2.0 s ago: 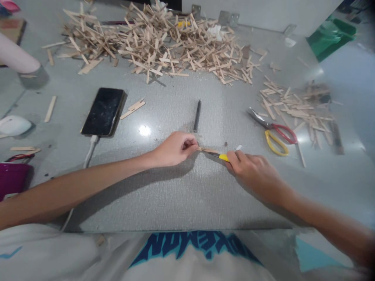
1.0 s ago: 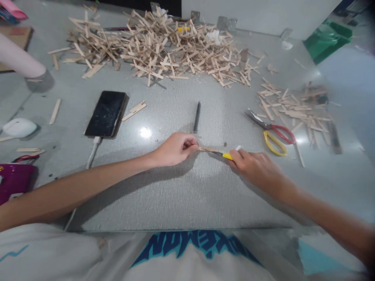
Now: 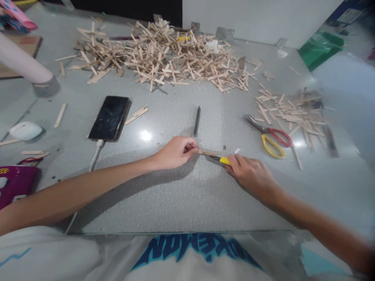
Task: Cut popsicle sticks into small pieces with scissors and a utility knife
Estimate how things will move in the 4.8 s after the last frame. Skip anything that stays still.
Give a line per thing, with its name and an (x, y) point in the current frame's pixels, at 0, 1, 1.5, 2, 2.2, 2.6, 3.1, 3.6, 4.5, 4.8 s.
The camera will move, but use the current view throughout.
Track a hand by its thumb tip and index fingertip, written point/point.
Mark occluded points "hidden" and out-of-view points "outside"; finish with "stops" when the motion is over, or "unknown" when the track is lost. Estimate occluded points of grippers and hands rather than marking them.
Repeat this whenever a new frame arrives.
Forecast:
left hand: (201, 150)/(196, 157) (201, 154)/(194, 162) (199, 156)/(191, 160) (201, 155)/(193, 163) (200, 155)/(191, 163) (200, 155)/(191, 163) (198, 155)/(189, 163) stops
right hand: (228, 162)/(232, 165) (234, 160)/(234, 163) (226, 158)/(229, 155) (241, 166)/(226, 162) (234, 166)/(224, 161) (234, 167)/(227, 161) (241, 167)/(227, 161) (243, 164)/(228, 159) (239, 164)/(222, 156) (240, 163)/(224, 155)

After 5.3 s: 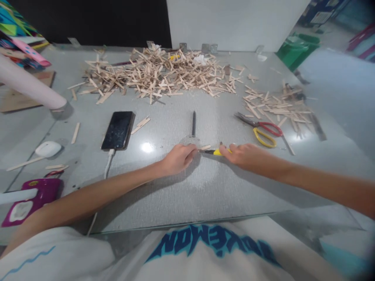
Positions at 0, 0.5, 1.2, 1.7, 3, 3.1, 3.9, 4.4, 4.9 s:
yellow utility knife: (218, 152) (224, 151) (219, 153) (211, 160) (212, 154) (213, 149) (222, 158) (221, 159) (244, 148)
wooden popsicle stick: (203, 148) (197, 142) (193, 140) (190, 140) (191, 139) (191, 139) (197, 148) (198, 148) (194, 151)
left hand: (195, 152)/(191, 158) (197, 144)/(199, 151) (196, 152)/(194, 133) (196, 150)/(196, 135) (195, 152)/(195, 138) (195, 153)/(195, 138) (204, 159)/(204, 151) (206, 160)/(200, 146) (201, 148)/(198, 142)
right hand: (234, 154)/(219, 150) (224, 157)/(223, 154) (214, 162)/(226, 169) (211, 169)/(216, 173) (205, 165)/(217, 168) (206, 164)/(220, 165) (216, 162)/(229, 172) (215, 166)/(230, 173) (240, 153)/(247, 159)

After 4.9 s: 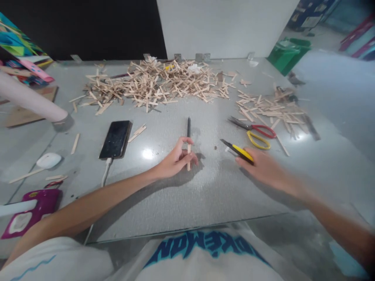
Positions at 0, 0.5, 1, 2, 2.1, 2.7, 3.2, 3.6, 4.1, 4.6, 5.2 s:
yellow utility knife: (239, 151) (226, 132) stops
red and yellow scissors: (250, 128) (249, 127) (256, 116) (228, 157) (228, 157) (226, 160) (226, 162) (225, 163) (226, 164) (226, 164) (226, 159)
wooden popsicle stick: (189, 157) (183, 130) (199, 77) (225, 136) (225, 138) (224, 143) (224, 141) (223, 142) (224, 142) (224, 141) (225, 132)
left hand: (195, 153)/(193, 148) (192, 131)/(185, 136) (196, 89)/(190, 110) (217, 140)/(215, 160) (217, 143)/(219, 160) (218, 148)/(220, 166) (217, 146)/(214, 164) (216, 145)/(209, 160) (218, 145)/(212, 160) (218, 145)/(212, 159) (219, 136)/(217, 152)
right hand: (234, 157)/(242, 162) (252, 132)/(253, 132) (260, 125)/(262, 120) (228, 173)/(209, 162) (228, 175)/(209, 162) (222, 180)/(210, 167) (217, 169)/(218, 176) (216, 167)/(220, 180) (215, 169)/(220, 180) (215, 169)/(222, 180) (221, 165)/(217, 175)

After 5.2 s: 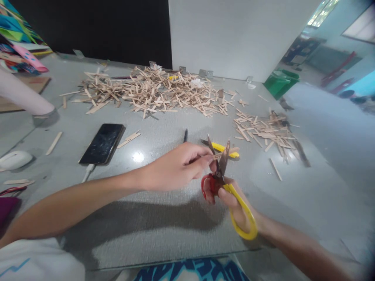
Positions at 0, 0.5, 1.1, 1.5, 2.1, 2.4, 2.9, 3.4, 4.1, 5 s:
wooden popsicle stick: (223, 154) (223, 159) (223, 161) (223, 163) (223, 161) (223, 163) (223, 165) (220, 165) (221, 164) (213, 131)
left hand: (217, 158)/(213, 173) (220, 163)/(216, 183) (220, 165)/(217, 183) (220, 169)/(214, 185) (221, 167)/(214, 186) (218, 170)/(216, 186) (217, 171)/(216, 188) (214, 170)/(209, 188) (215, 171)/(211, 184) (204, 141)/(196, 157)
right hand: (216, 189)/(211, 197) (218, 192)/(210, 192) (220, 194)/(207, 186) (218, 197)/(207, 188) (220, 202)/(210, 192) (219, 200)/(207, 190) (219, 200)/(208, 192) (211, 192)/(213, 200) (209, 191)/(213, 202) (203, 191)/(213, 196)

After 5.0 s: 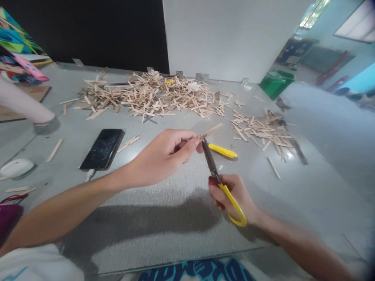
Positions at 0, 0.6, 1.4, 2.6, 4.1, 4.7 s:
red and yellow scissors: (217, 180) (220, 177) (219, 177) (219, 181) (211, 174) (211, 175)
wooden popsicle stick: (209, 133) (207, 131) (209, 134) (210, 138) (200, 130) (198, 139)
left hand: (200, 142)/(193, 158) (201, 136)/(195, 152) (201, 141)/(188, 158) (204, 147)/(210, 158) (201, 136)/(185, 138) (203, 147)/(185, 146)
right hand: (202, 192)/(212, 196) (203, 187)/(215, 196) (207, 182)/(222, 194) (208, 184)/(223, 192) (204, 180)/(214, 187) (206, 180)/(215, 187)

